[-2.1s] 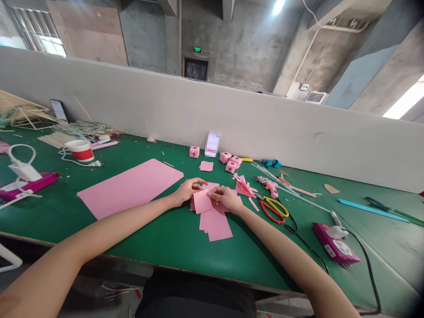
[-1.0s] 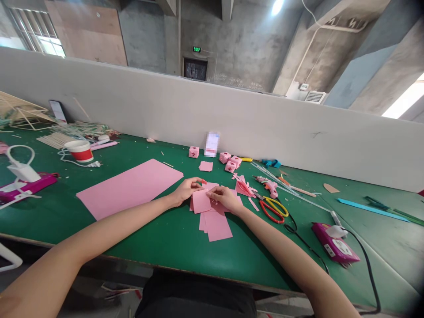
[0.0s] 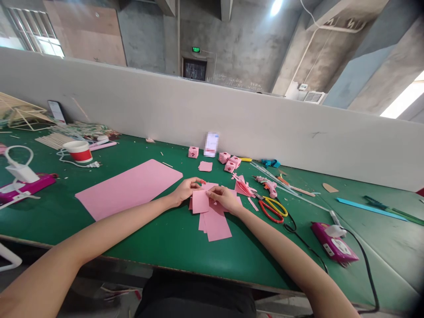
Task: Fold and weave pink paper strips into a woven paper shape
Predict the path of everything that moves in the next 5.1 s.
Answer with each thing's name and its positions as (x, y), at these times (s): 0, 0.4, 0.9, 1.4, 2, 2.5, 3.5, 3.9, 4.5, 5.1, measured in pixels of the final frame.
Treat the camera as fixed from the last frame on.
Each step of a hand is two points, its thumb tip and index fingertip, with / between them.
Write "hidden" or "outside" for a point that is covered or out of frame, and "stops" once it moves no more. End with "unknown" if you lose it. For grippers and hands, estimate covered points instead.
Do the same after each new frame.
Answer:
folded pink paper square: (200, 201) (200, 202) (200, 198) (202, 199) (201, 201) (201, 199) (201, 190) (201, 190) (202, 193) (203, 193)
right hand: (208, 192)/(208, 197) (207, 194)/(209, 198) (208, 191)/(208, 194) (209, 189)/(210, 196) (209, 192)/(209, 196) (209, 190)/(211, 195) (209, 189)/(205, 184) (209, 189)/(205, 184) (209, 190)/(204, 185) (208, 192)/(207, 188)

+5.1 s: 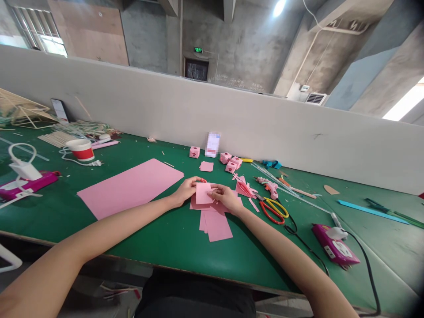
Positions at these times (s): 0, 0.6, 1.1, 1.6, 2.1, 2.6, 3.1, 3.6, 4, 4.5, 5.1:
right hand: (209, 192)/(208, 188) (212, 189)/(208, 187) (212, 190)/(208, 187) (209, 193)/(207, 190) (210, 196)/(213, 199) (211, 193)/(211, 195) (211, 194)/(217, 198) (214, 195)/(217, 198) (214, 189)/(216, 193) (213, 186)/(210, 186) (211, 190)/(214, 190)

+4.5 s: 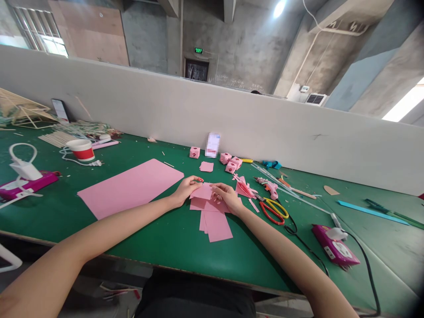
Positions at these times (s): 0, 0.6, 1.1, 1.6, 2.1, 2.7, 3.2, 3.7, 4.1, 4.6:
folded pink paper square: (202, 192) (203, 194) (207, 196) (205, 201) (212, 203) (209, 200) (209, 202) (206, 199) stops
left hand: (203, 183)/(202, 181) (203, 181)/(203, 181) (208, 191)/(208, 181) (209, 192)/(210, 182) (211, 199)/(213, 190) (208, 191)/(208, 187) (209, 194)/(209, 189) (206, 189)/(206, 186) (201, 184)/(202, 182) (205, 185)/(205, 183)
right hand: (213, 187)/(210, 186) (211, 190)/(214, 191) (212, 189)/(212, 187) (211, 190)/(210, 188) (213, 189)/(211, 190) (212, 188)/(208, 191) (209, 194)/(210, 196) (213, 194)/(216, 196) (215, 192)/(218, 194) (211, 192)/(210, 191)

